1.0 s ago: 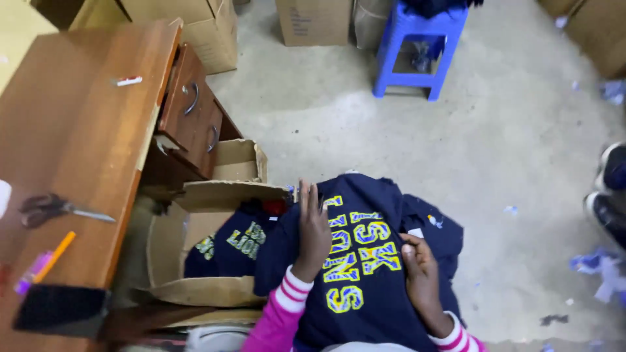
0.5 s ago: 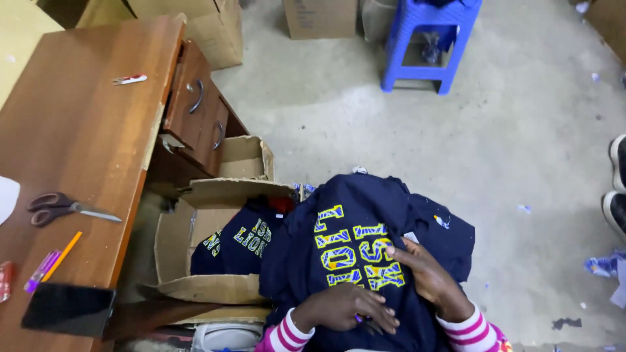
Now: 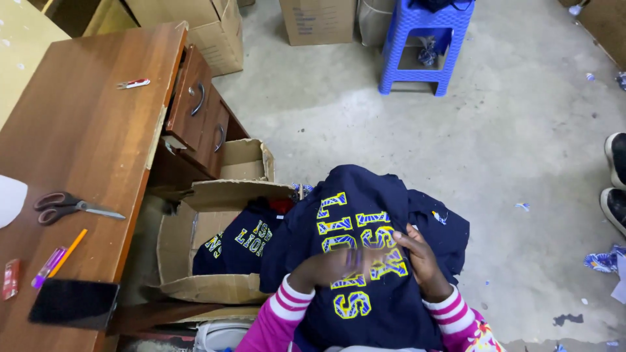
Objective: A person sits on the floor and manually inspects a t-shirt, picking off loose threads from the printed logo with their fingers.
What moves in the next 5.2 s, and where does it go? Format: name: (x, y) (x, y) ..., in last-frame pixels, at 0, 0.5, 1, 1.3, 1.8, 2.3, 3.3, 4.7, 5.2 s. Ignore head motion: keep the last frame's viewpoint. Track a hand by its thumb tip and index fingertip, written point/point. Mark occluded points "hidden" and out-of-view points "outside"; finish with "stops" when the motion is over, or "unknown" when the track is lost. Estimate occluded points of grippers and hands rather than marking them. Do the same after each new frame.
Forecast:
navy t-shirt with ISK LIONS logo: (356, 249) (366, 247) (375, 255) (373, 253) (369, 255) (375, 259) (373, 260) (394, 258) (383, 255)
purple thread snips: (352, 259) (387, 321) (385, 317) (374, 277) (396, 287) (392, 309) (398, 301) (306, 267) (346, 313)
left hand: (354, 266)/(379, 266) (381, 316)/(417, 326) (391, 316)/(417, 310) (391, 275)/(404, 271) (402, 281)/(407, 284) (408, 311)/(424, 324) (416, 299)/(415, 293) (314, 279)/(308, 252) (355, 311)/(352, 286)
right hand: (393, 234)/(387, 222) (410, 208)/(407, 213) (417, 242)/(409, 232) (418, 248)/(410, 232) (413, 257)/(409, 247) (427, 249)/(415, 236) (409, 267)/(411, 249) (460, 268)/(453, 232) (402, 287)/(388, 271)

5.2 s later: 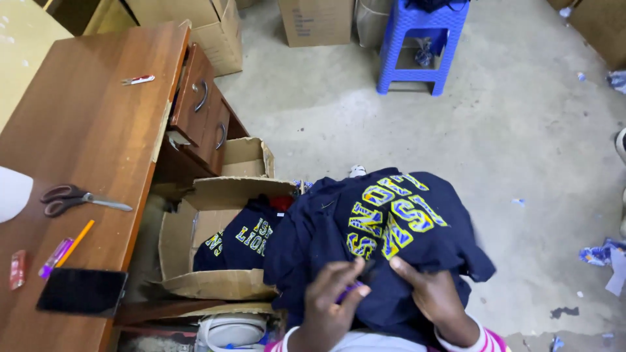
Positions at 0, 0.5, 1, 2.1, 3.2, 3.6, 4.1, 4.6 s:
navy t-shirt with ISK LIONS logo: (386, 235) (391, 239) (389, 238) (395, 242) (386, 251) (393, 250) stops
purple thread snips: (354, 285) (385, 292) (386, 288) hidden (349, 280) (391, 280) (385, 270) (392, 271)
left hand: (363, 283)/(360, 259) (384, 297)/(382, 278) (381, 296)/(381, 277) (385, 278)/(395, 276) (353, 284)/(353, 266) (382, 281)/(389, 267) (379, 274)/(384, 259) (383, 274)/(390, 265)
right hand: (406, 265)/(392, 250) (401, 283)/(414, 255) (400, 283)/(412, 256) (415, 285)/(402, 268) (417, 248)/(421, 219) (431, 262)/(423, 240) (425, 258)/(418, 231) (424, 257)/(415, 229)

